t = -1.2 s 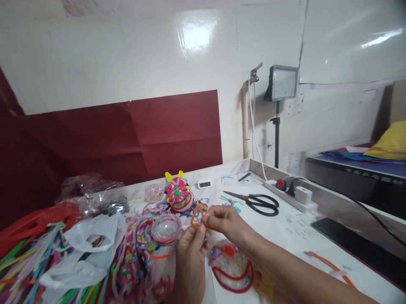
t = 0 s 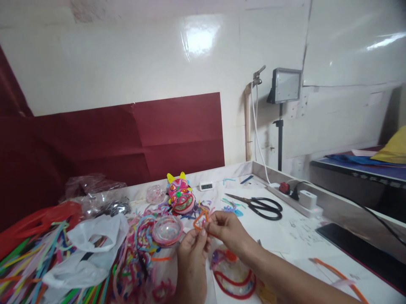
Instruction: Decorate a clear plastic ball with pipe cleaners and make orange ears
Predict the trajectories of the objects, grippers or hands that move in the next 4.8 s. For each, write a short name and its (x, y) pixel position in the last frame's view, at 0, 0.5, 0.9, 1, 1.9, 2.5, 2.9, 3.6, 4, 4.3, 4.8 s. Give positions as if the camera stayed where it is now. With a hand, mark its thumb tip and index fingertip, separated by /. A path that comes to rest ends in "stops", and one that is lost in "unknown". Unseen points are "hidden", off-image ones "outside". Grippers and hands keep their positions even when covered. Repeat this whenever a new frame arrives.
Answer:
orange pipe cleaner: (201, 223) (202, 223) (203, 222) (203, 222) (204, 223) (205, 223) (206, 224) (205, 224) (193, 217) (177, 209) (170, 208)
left hand: (209, 228)/(206, 231) (209, 230)/(207, 231) (209, 230)/(207, 231) (209, 230)/(207, 231) (208, 228)/(206, 232) (209, 228)/(205, 232) (211, 229)/(206, 233) (210, 230)/(205, 232) (200, 222)/(194, 225) (184, 213)/(177, 215) (176, 212)/(169, 213)
right hand: (204, 224)/(211, 230) (205, 223)/(212, 229) (208, 225)/(214, 230) (208, 225)/(214, 231) (210, 236)/(210, 233) (210, 234)/(210, 232) (210, 234)/(211, 233) (210, 234)/(210, 232) (199, 227)/(200, 228) (192, 198)/(193, 200) (183, 187)/(184, 186)

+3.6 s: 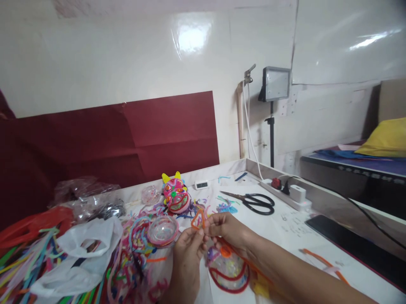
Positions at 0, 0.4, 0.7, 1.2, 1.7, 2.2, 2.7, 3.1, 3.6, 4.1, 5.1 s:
orange pipe cleaner: (199, 223) (188, 217) (171, 209) (165, 209) (161, 207) (163, 208) (166, 209) (167, 209) (174, 212) (182, 213) (211, 225)
left hand: (204, 229)/(199, 231) (194, 221)/(189, 224) (178, 213)/(171, 215) (170, 212)/(164, 214) (161, 209)/(159, 212) (170, 210)/(163, 213) (172, 211)/(166, 213) (172, 210)/(166, 213) (176, 211)/(172, 213) (190, 217)/(184, 217) (222, 236)/(214, 232)
right hand: (204, 233)/(204, 231) (193, 227)/(194, 227) (187, 198)/(187, 200) (178, 187)/(179, 186) (179, 190)/(179, 189) (182, 191)/(180, 190) unknown

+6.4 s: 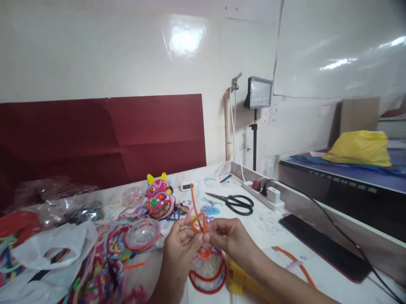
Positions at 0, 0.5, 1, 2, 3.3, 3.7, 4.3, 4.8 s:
orange pipe cleaner: (199, 224) (196, 226) (188, 228) (184, 247) (184, 247) (185, 247) (184, 248) (191, 264)
left hand: (205, 232)/(192, 223) (204, 233)/(196, 225) (196, 236)/(189, 232) (183, 245)/(181, 249) (184, 249)/(184, 259) (183, 248)/(184, 259) (182, 248)/(184, 256) (188, 257)/(189, 265)
right hand: (200, 239)/(206, 243) (202, 235)/(202, 243) (198, 235)/(198, 246) (192, 252)/(197, 258) (190, 253)/(195, 259) (192, 250)/(196, 262) (192, 250)/(195, 262) (189, 251)/(183, 256)

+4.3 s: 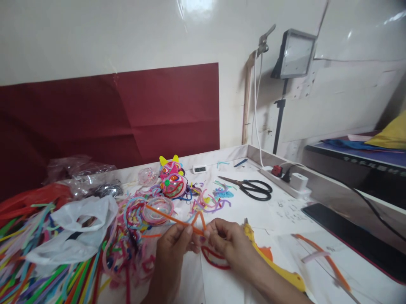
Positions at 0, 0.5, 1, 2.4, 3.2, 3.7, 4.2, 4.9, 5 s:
orange pipe cleaner: (197, 226) (204, 241) (206, 247) (203, 241) (199, 233) (197, 229) (192, 227) (187, 222) (187, 222)
left hand: (195, 227)/(197, 234) (201, 235)/(201, 242) (202, 237)/(200, 249) (194, 235)/(198, 243) (193, 229)/(193, 233) (192, 228)/(192, 232) (189, 226)/(191, 233) (184, 222)/(184, 226) (184, 222)/(184, 227)
right hand: (205, 229)/(208, 240) (202, 230)/(196, 234) (199, 237)/(198, 238) (203, 224)/(216, 240) (200, 231)/(208, 243) (196, 231)/(201, 241) (192, 229)/(200, 240) (186, 224)/(195, 234) (185, 225)/(195, 234)

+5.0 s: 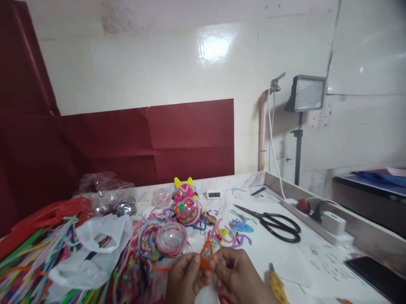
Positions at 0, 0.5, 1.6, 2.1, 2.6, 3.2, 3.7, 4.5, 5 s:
orange pipe cleaner: (207, 257) (205, 258) (208, 261) (207, 261) (205, 260) (205, 260) (206, 259) (210, 261) (216, 268)
left hand: (204, 256)/(203, 262) (203, 256)/(202, 264) (206, 255)/(209, 279) (208, 253)/(210, 272) (216, 264)/(213, 269) (215, 262)/(213, 274) (215, 262)/(214, 273) (217, 267)/(218, 278) (222, 276)/(225, 289)
right hand: (205, 259)/(215, 274) (205, 260)/(214, 275) (213, 272)/(216, 276) (221, 273)/(216, 275) (220, 276)/(215, 277) (218, 275)/(213, 277) (214, 279)/(214, 275) (217, 276)/(219, 278) (216, 278)/(221, 285)

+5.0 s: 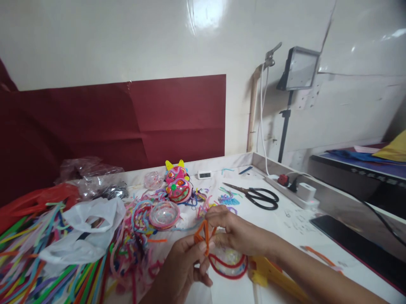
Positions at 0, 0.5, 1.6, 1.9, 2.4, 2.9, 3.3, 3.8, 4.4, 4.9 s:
left hand: (209, 240)/(212, 249) (205, 235)/(205, 244) (209, 237)/(203, 242) (210, 241)/(205, 244) (208, 239)/(204, 231) (205, 234)/(200, 233) (204, 232)/(198, 234) (206, 235)/(198, 236) (204, 234)/(200, 234) (204, 233)/(201, 233)
right hand: (203, 242)/(208, 247) (205, 237)/(210, 243) (206, 245)/(211, 251) (211, 244)/(211, 251) (209, 247)/(213, 253) (218, 247)/(218, 252) (220, 245)/(216, 248) (218, 242)/(216, 243) (201, 238)/(212, 241) (201, 235)/(208, 237)

